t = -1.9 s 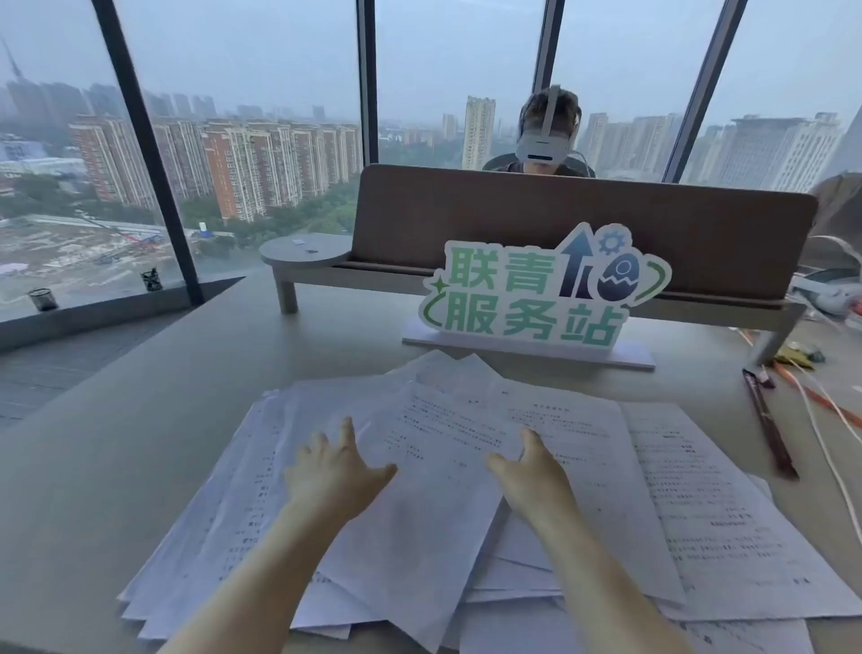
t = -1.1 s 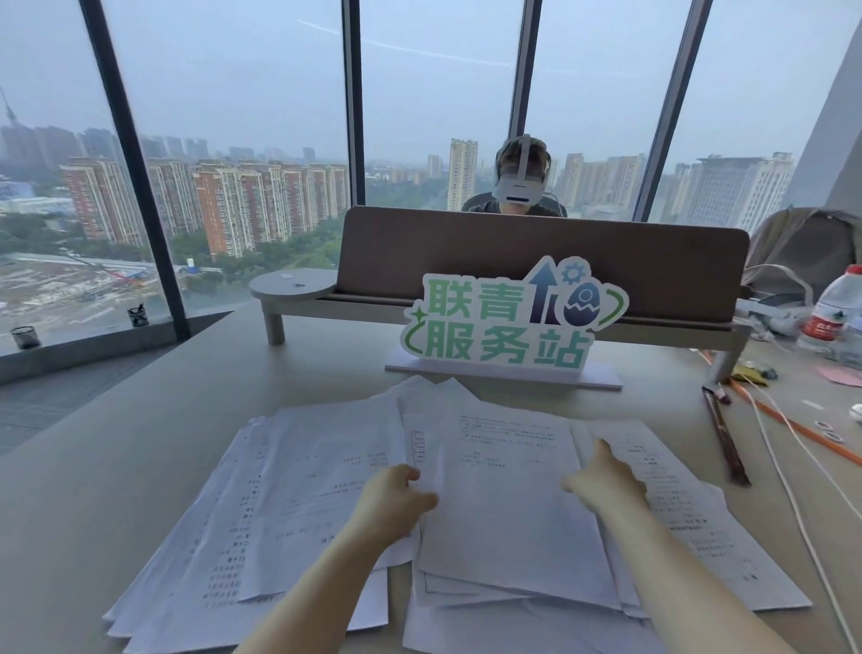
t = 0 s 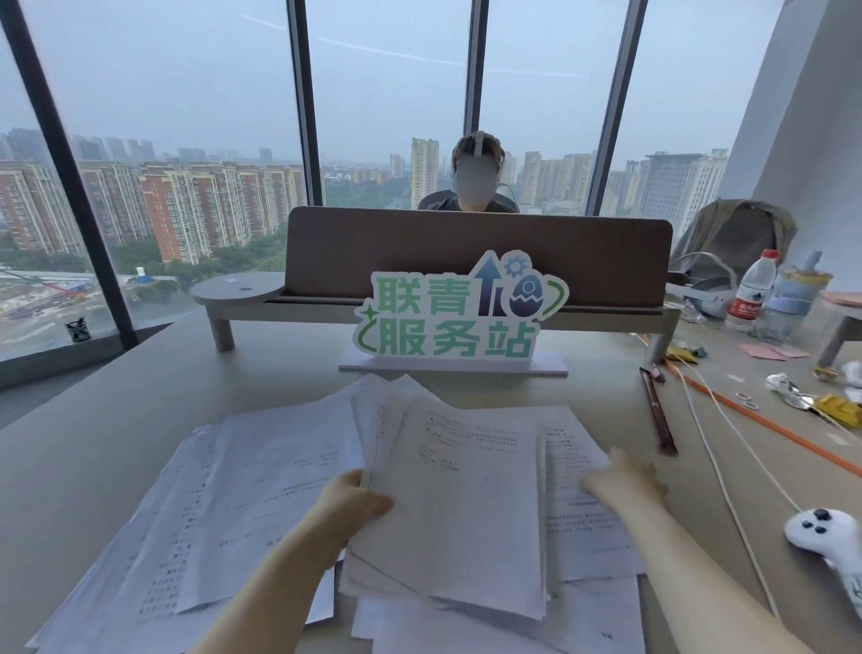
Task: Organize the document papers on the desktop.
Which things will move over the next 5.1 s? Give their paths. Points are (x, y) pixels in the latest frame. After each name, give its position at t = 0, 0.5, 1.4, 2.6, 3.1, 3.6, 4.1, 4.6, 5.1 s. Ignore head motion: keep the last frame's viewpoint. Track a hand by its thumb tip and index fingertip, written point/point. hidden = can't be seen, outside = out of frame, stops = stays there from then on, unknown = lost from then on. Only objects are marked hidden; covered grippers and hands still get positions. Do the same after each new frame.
stack of white document papers: (458, 506) (486, 507) (537, 404) (462, 494) (445, 500) (417, 507) (406, 494) (227, 447) (233, 423)
left hand: (391, 511)/(398, 490) (433, 530)/(417, 496) (464, 464)/(455, 437) (328, 536)/(338, 492) (246, 538)/(234, 561) (195, 552)/(128, 557) (98, 517)/(91, 505) (82, 500)/(71, 492) (86, 485)/(84, 478)
right hand: (585, 487)/(605, 472) (556, 487)/(569, 493) (598, 426)/(609, 390) (522, 487)/(524, 489) (516, 490)/(511, 490) (490, 490)/(485, 481) (485, 483)/(475, 475) (498, 488)/(492, 468) (523, 486)/(521, 481)

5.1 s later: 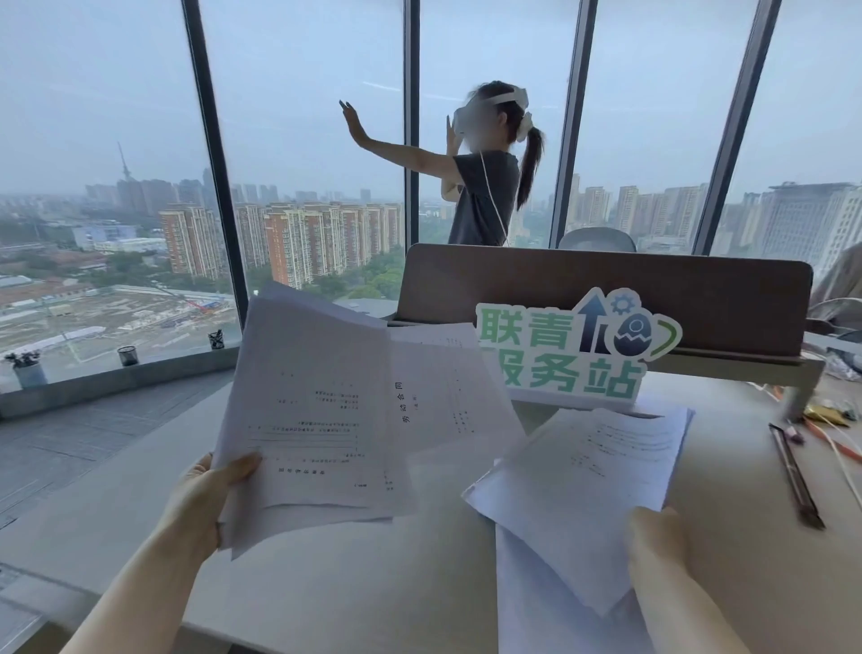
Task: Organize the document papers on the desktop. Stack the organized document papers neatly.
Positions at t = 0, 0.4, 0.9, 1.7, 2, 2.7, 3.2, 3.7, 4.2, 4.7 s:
stack of white document papers: (364, 425) (383, 420) (459, 450) (459, 470) (466, 474) (488, 459) (508, 520) (495, 367) (498, 436) (461, 454)
left hand: (261, 458)/(255, 454) (280, 471)/(278, 464) (349, 499)/(346, 494) (366, 503)/(356, 499) (374, 513)/(369, 507) (381, 461)/(379, 449) (460, 513)/(445, 505) (426, 382)/(392, 343) (455, 433)/(443, 423) (412, 434)/(410, 440)
right hand: (630, 529)/(627, 525) (649, 532)/(651, 525) (594, 460)/(580, 460) (576, 500)/(582, 507) (564, 490)/(564, 485) (601, 508)/(605, 503) (559, 513)/(563, 509) (560, 391)/(558, 363) (532, 436)/(528, 421) (561, 417)/(547, 432)

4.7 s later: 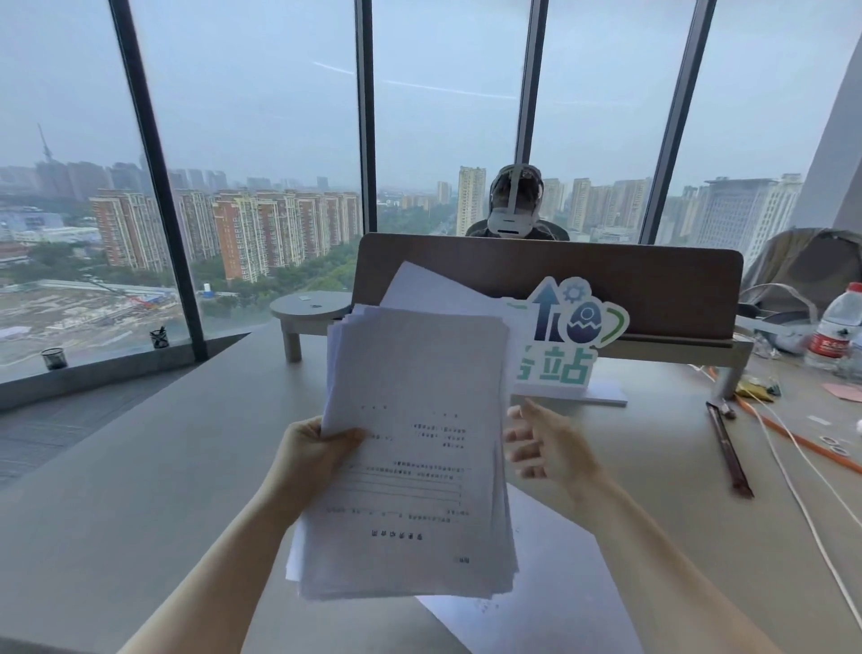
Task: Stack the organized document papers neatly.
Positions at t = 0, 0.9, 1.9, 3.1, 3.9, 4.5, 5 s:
stack of white document papers: (415, 452) (353, 494) (391, 497) (406, 406) (407, 428) (406, 414) (409, 415)
left hand: (363, 434)/(361, 440) (312, 491)/(310, 484) (321, 469)/(334, 473) (367, 413)/(348, 395) (366, 401)/(363, 395) (370, 434)/(356, 420) (363, 496)/(365, 492)
right hand: (515, 409)/(501, 424) (571, 380)/(569, 392) (443, 447)/(440, 449) (476, 295)/(487, 259) (460, 388)/(452, 393) (452, 425)/(443, 410) (453, 478)/(443, 466)

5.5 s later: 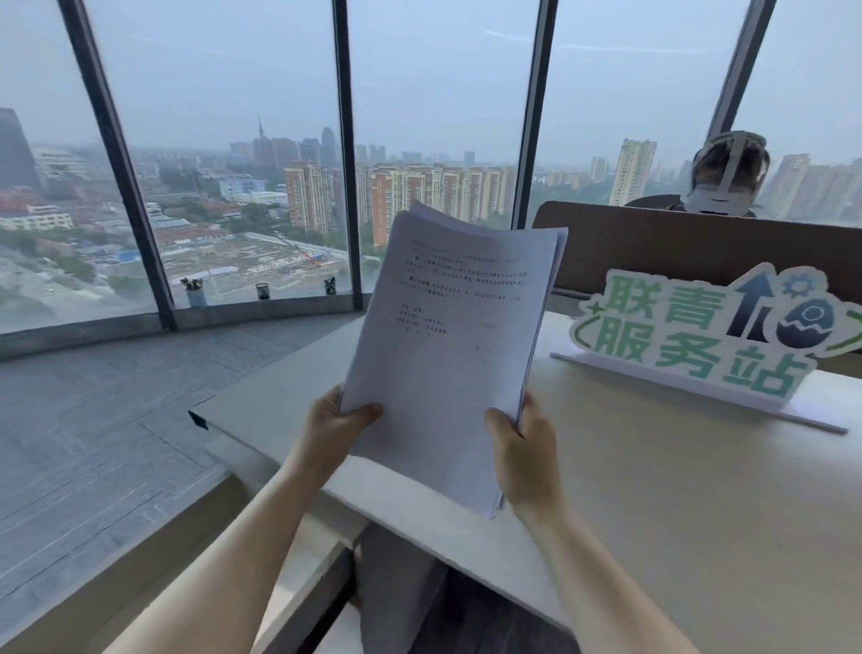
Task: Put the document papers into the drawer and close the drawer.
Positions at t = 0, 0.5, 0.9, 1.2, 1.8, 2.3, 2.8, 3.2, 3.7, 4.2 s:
stack of white document papers: (451, 351) (191, 469) (78, 602) outside (149, 631) outside outside outside outside hidden
beige cabinet drawer: (256, 566) (256, 566) (256, 566) (256, 566) (256, 566) (256, 566) outside (138, 641) (217, 571) (265, 534)
left hand: (382, 409)/(380, 398) (92, 503)/(93, 505) outside outside (87, 591)/(79, 582) (33, 601)/(48, 599) outside outside/(74, 650) (210, 577)/(207, 565) (271, 545)/(271, 526)
right hand: (492, 420)/(482, 411) (264, 509)/(238, 474) (148, 637)/(133, 585) outside outside outside outside outside (260, 630)/(301, 592) (322, 565)/(361, 548)

